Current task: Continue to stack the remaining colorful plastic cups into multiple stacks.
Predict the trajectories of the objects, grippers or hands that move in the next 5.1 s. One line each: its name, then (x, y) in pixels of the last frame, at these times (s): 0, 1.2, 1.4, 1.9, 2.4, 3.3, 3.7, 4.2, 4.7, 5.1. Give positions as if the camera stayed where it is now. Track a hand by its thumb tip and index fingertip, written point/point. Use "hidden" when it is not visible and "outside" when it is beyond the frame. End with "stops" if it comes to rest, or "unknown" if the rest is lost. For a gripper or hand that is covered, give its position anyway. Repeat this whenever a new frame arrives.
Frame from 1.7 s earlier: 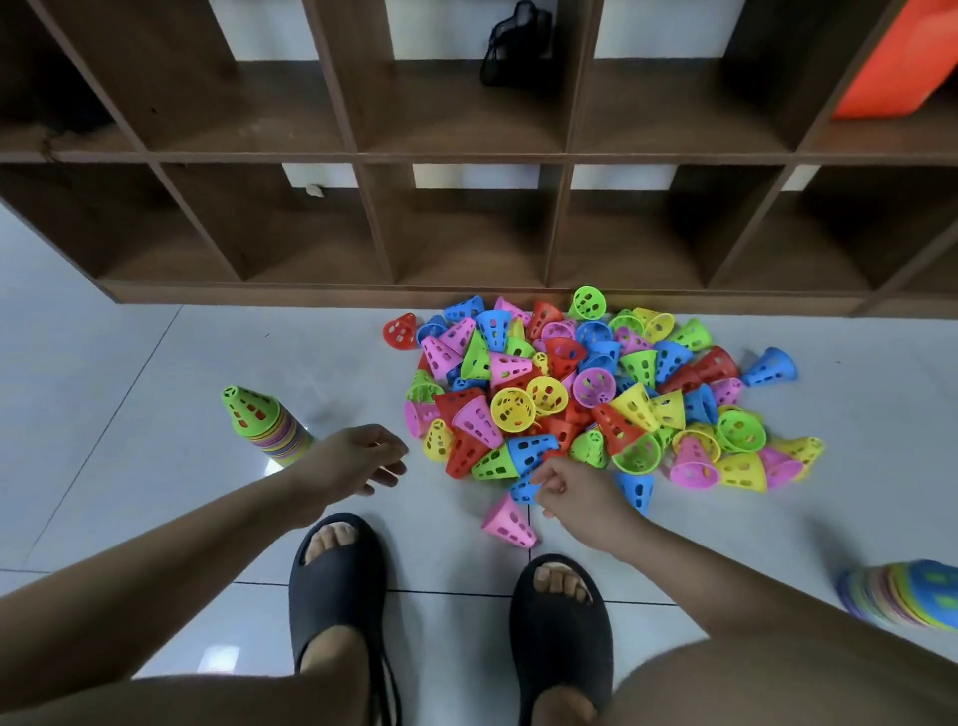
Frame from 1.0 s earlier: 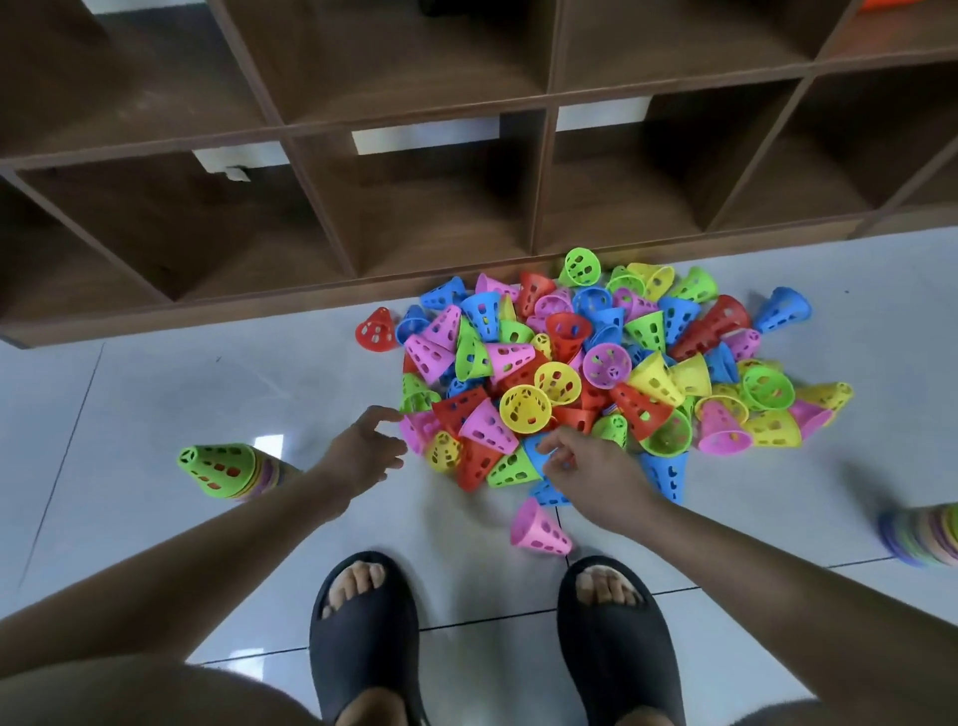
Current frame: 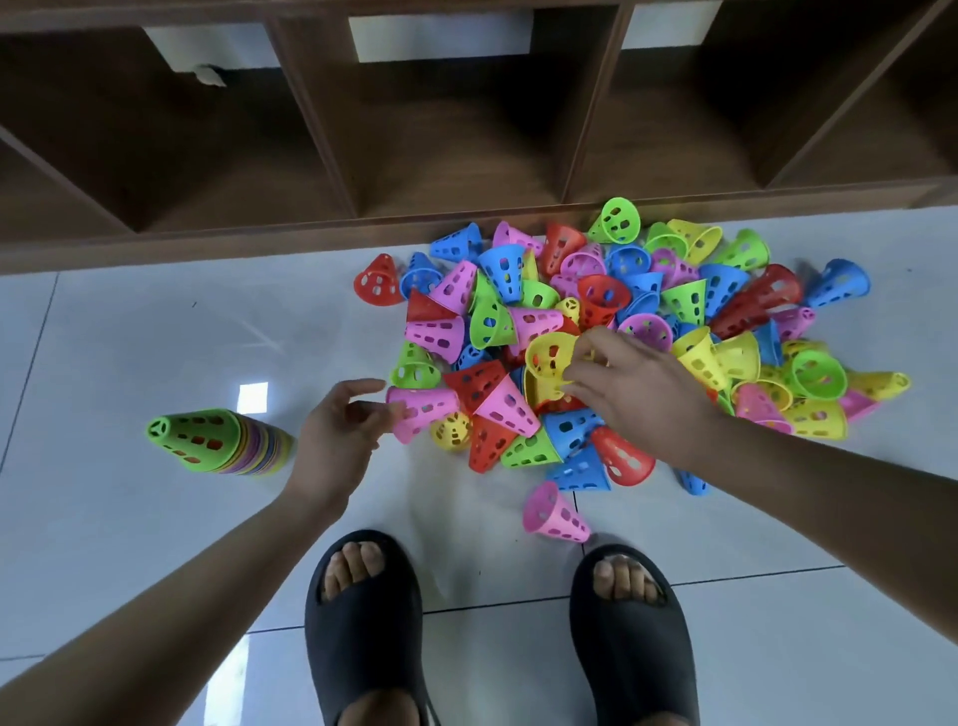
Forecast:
pink perforated cup: (421, 409) (467, 508) hidden hidden hidden hidden hidden hidden hidden hidden
yellow perforated cup: (551, 359) (496, 519) (494, 519) (497, 509) (497, 509) hidden hidden hidden hidden hidden
pink perforated cup: (554, 515) hidden hidden (557, 506) (558, 508) (497, 508) hidden hidden hidden hidden
yellow perforated cup: (451, 430) (451, 430) (451, 430) (447, 428) (437, 406) (462, 476) (503, 513) (492, 520) (492, 520) hidden
blue perforated cup: (579, 472) (579, 472) (579, 472) (579, 472) (579, 472) (579, 472) (579, 472) (598, 468) (528, 524) (488, 516)
red perforated cup: (489, 443) (489, 443) (489, 443) (489, 443) (489, 443) (489, 443) (489, 443) (480, 467) (461, 476) (450, 451)
left hand: (396, 406)/(384, 389) (453, 502)/(460, 496) (459, 501)/(465, 499) (451, 450)/(437, 442) (458, 427)/(436, 382) (455, 480)/(448, 458) (503, 535)/(507, 490) (463, 495)/(483, 460) (443, 459)/(450, 457) (413, 441)/(423, 454)
right hand: (579, 385)/(579, 380) (530, 498)/(528, 512) (526, 493)/(522, 499) (557, 521)/(555, 490) (572, 568)/(564, 521) (527, 499)/(523, 500) (578, 486)/(569, 481) (624, 476)/(619, 463) (562, 504)/(560, 501) (529, 512)/(526, 508)

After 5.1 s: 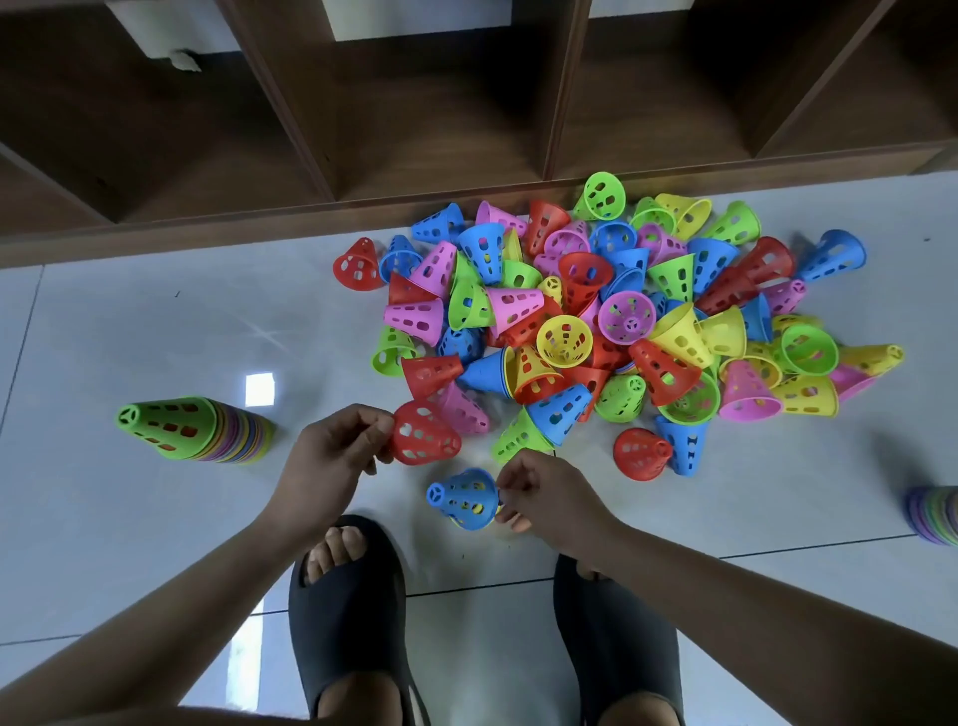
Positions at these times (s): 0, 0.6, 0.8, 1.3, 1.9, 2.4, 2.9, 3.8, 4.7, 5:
red perforated cup: (424, 434) (468, 496) (472, 501) (473, 500) hidden hidden hidden hidden hidden hidden
red perforated cup: (642, 454) (638, 451) (640, 452) (596, 465) (469, 500) (470, 507) hidden hidden hidden hidden
pink perforated cup: (461, 410) (461, 410) (461, 410) (465, 405) (444, 421) (426, 446) (472, 495) hidden hidden hidden
red perforated cup: (663, 371) (663, 371) (663, 371) (663, 371) (663, 371) (663, 371) (667, 367) (471, 497) hidden hidden
red perforated cup: (431, 374) (431, 374) (431, 374) (431, 374) (431, 374) (431, 374) (431, 374) (428, 371) (470, 501) (471, 500)
left hand: (386, 424)/(396, 437) (438, 477)/(445, 494) (437, 487)/(443, 499) (430, 433)/(428, 420) (430, 437)/(438, 424) (429, 438)/(440, 426) (444, 479)/(452, 476) (403, 385)/(409, 390) (442, 482)/(442, 488) (408, 405)/(403, 379)
right hand: (508, 494)/(505, 490) (650, 456)/(642, 438) (652, 462)/(649, 426) (605, 473)/(607, 447) (482, 512)/(475, 482) (659, 398)/(670, 391) (688, 375)/(710, 376) (504, 499)/(514, 487) (555, 401)/(580, 392) (564, 411)/(575, 397)

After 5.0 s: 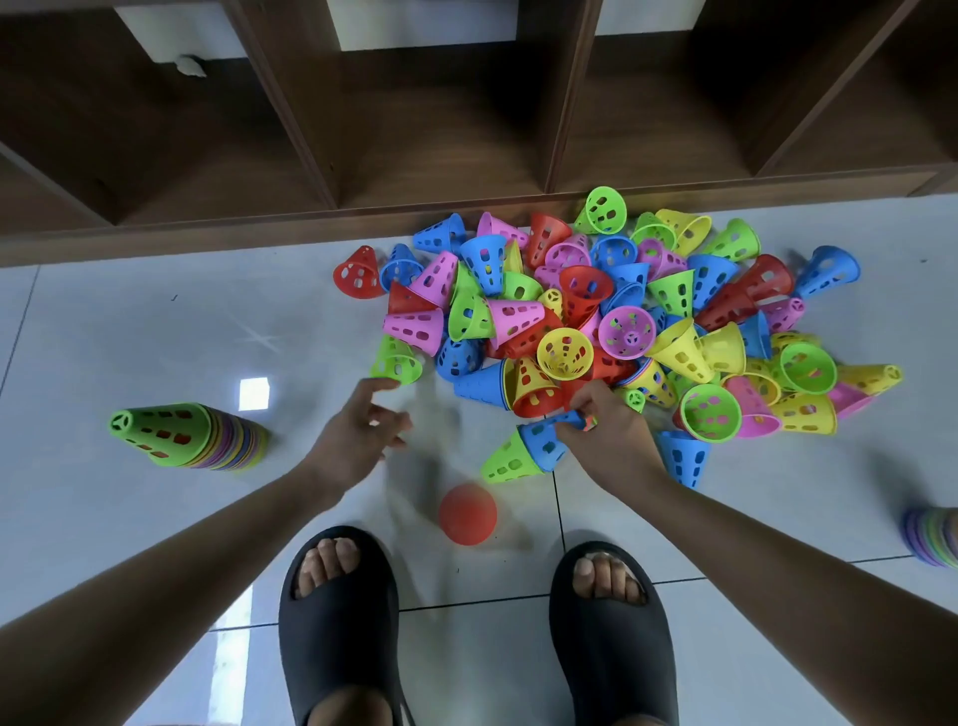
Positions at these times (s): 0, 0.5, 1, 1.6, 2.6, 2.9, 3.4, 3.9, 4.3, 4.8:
blue perforated cup: (548, 439) (541, 425) (458, 511) (458, 500) (458, 500) hidden hidden hidden hidden hidden
green perforated cup: (397, 361) (397, 361) (397, 361) (373, 421) (455, 504) hidden hidden hidden hidden hidden
green perforated cup: (512, 460) (512, 460) (512, 460) (506, 467) (458, 535) (451, 508) stops
pink perforated cup: (416, 331) (416, 331) (416, 331) (416, 331) (416, 331) (416, 331) (416, 331) (395, 359) (408, 396) (392, 406)
blue perforated cup: (482, 385) (482, 385) (482, 385) (482, 385) (482, 385) (482, 385) (482, 385) (469, 407) (471, 409) (495, 429)
left hand: (406, 416)/(402, 388) (373, 393)/(379, 371) (375, 385)/(384, 357) (369, 411)/(364, 407) (445, 489)/(444, 487) (415, 449)/(419, 439) (399, 394)/(394, 351) (411, 375)/(417, 340) (415, 400)/(424, 389) (409, 435)/(398, 413)
right hand: (563, 424)/(574, 410) (554, 425)/(566, 410) (471, 545)/(467, 504) (531, 480)/(521, 472) (502, 517)/(493, 506) (520, 456)/(507, 443) (519, 409)/(494, 390) (518, 425)/(498, 412) (509, 426)/(487, 415) (527, 425)/(521, 422)

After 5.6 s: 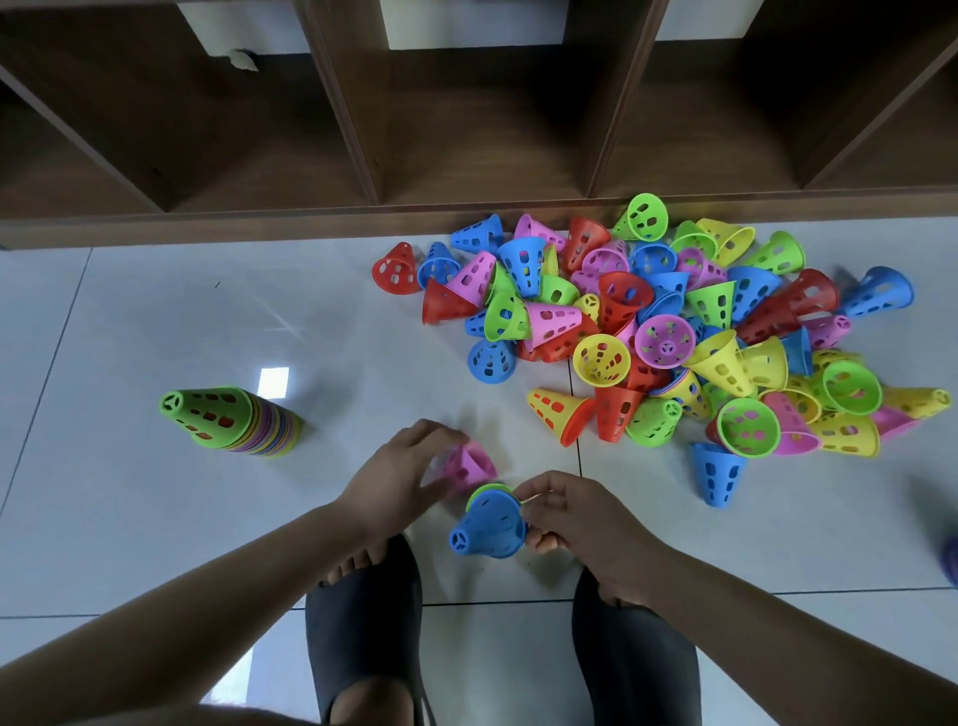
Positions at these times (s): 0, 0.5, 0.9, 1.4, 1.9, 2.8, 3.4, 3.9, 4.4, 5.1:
pink perforated cup: (469, 466) (448, 451) (496, 486) (497, 511) (493, 487) hidden hidden hidden hidden hidden
red perforated cup: (575, 422) (575, 422) (562, 437) (578, 430) (504, 519) (499, 523) (499, 523) hidden hidden hidden
green perforated cup: (506, 316) (506, 316) (506, 316) (506, 316) (506, 316) (481, 385) (502, 505) (480, 506) hidden hidden
yellow perforated cup: (555, 412) (555, 412) (555, 412) (555, 412) (555, 412) (546, 404) (533, 417) (506, 518) (495, 516) (495, 516)
yellow perforated cup: (602, 361) (602, 361) (602, 361) (602, 361) (602, 361) (602, 361) (602, 361) (602, 361) (602, 361) (587, 388)
blue perforated cup: (491, 361) (491, 361) (491, 361) (491, 361) (491, 361) (491, 361) (491, 361) (491, 361) (491, 361) (482, 415)
left hand: (458, 479)/(467, 441) (428, 428)/(422, 438) (468, 448)/(464, 467) (471, 482)/(463, 494) (477, 384)/(483, 370) (454, 384)/(465, 372) (478, 473)/(494, 471) (469, 491)/(475, 484) (456, 424)/(477, 406) (473, 423)/(476, 403)
right hand: (530, 514)/(517, 505) (548, 491)/(544, 483) (566, 460)/(549, 429) (595, 440)/(597, 437) (526, 519)/(523, 496) (550, 446)/(535, 416) (572, 434)/(561, 418) (547, 509)/(533, 498) (591, 417)/(589, 389) (604, 420)/(605, 402)

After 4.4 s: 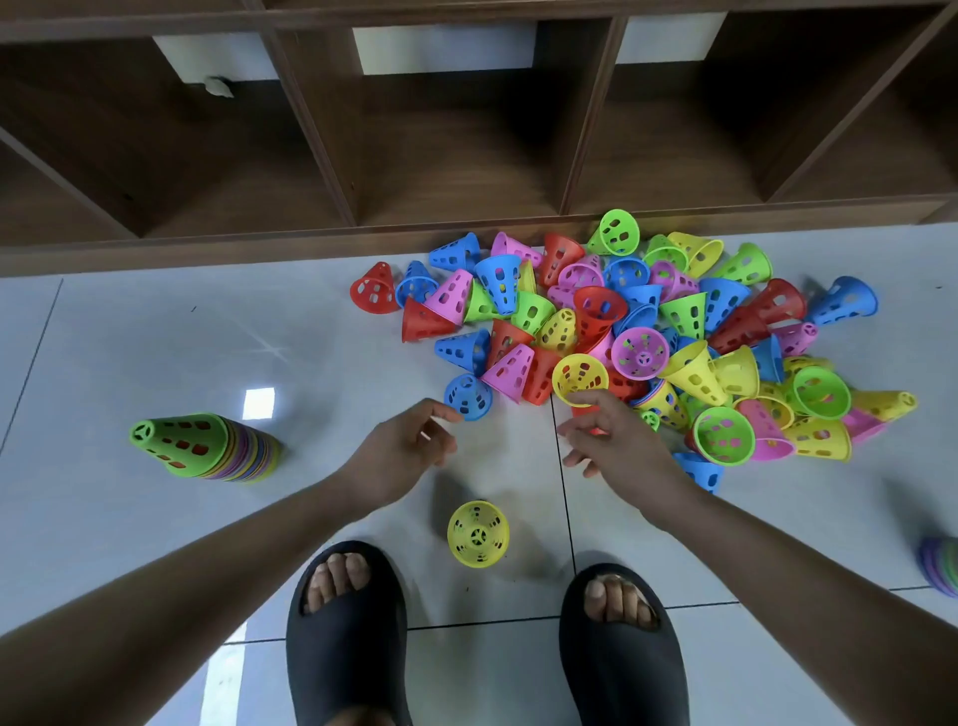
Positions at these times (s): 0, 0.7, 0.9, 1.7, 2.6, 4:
yellow perforated cup: (579, 380) (563, 403) (542, 429) (498, 524) hidden hidden
blue perforated cup: (467, 397) (456, 435) (454, 437) (470, 538) (479, 533) hidden
red perforated cup: (586, 429) (586, 429) (586, 429) (586, 429) (557, 456) (475, 534)
blue perforated cup: (464, 350) (464, 350) (464, 350) (464, 350) (464, 350) (473, 447)
left hand: (436, 442)/(456, 424) (454, 441)/(456, 420) (447, 434)/(445, 417) (459, 524)/(463, 495) (460, 418)/(478, 374) (451, 430)/(446, 450)
right hand: (570, 431)/(567, 403) (581, 433)/(582, 416) (562, 440)/(568, 434) (523, 526)/(516, 534) (559, 474)/(560, 471) (558, 473)/(554, 473)

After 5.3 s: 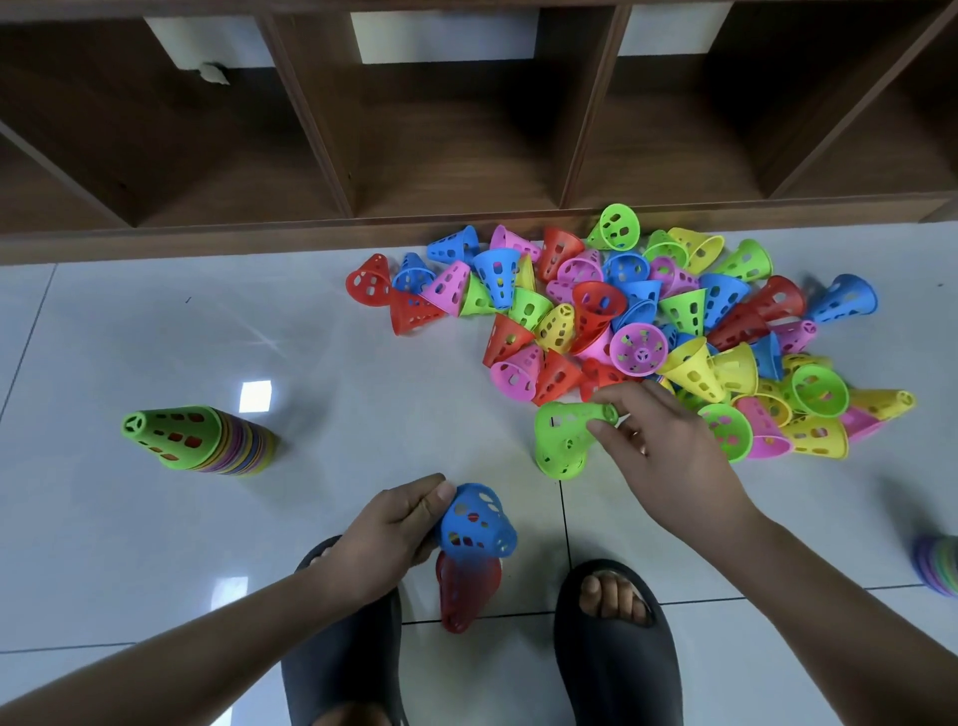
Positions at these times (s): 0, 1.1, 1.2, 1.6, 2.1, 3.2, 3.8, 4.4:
green perforated cup: (570, 428) (497, 528) (491, 526) (492, 481) (498, 480) (498, 480) hidden hidden
green perforated cup: (560, 463) (560, 463) (560, 463) (560, 463) (558, 452) (545, 420) (556, 435) (556, 444)
red perforated cup: (413, 311) (413, 311) (413, 311) (413, 311) (413, 311) (439, 378) (502, 480) (499, 483)
left hand: (454, 486)/(427, 529) (450, 511)/(461, 540) (451, 510)/(462, 536) (457, 464)/(463, 482) (414, 387)/(421, 375) (400, 383)/(404, 379) (470, 452)/(482, 450) (404, 352)/(404, 334)
right hand: (597, 423)/(598, 404) (526, 523)/(519, 495) (513, 527)/(508, 498) (503, 505)/(499, 473) (570, 477)/(561, 443) (581, 447)/(586, 421) (561, 477)/(557, 451) (582, 473)/(564, 442)

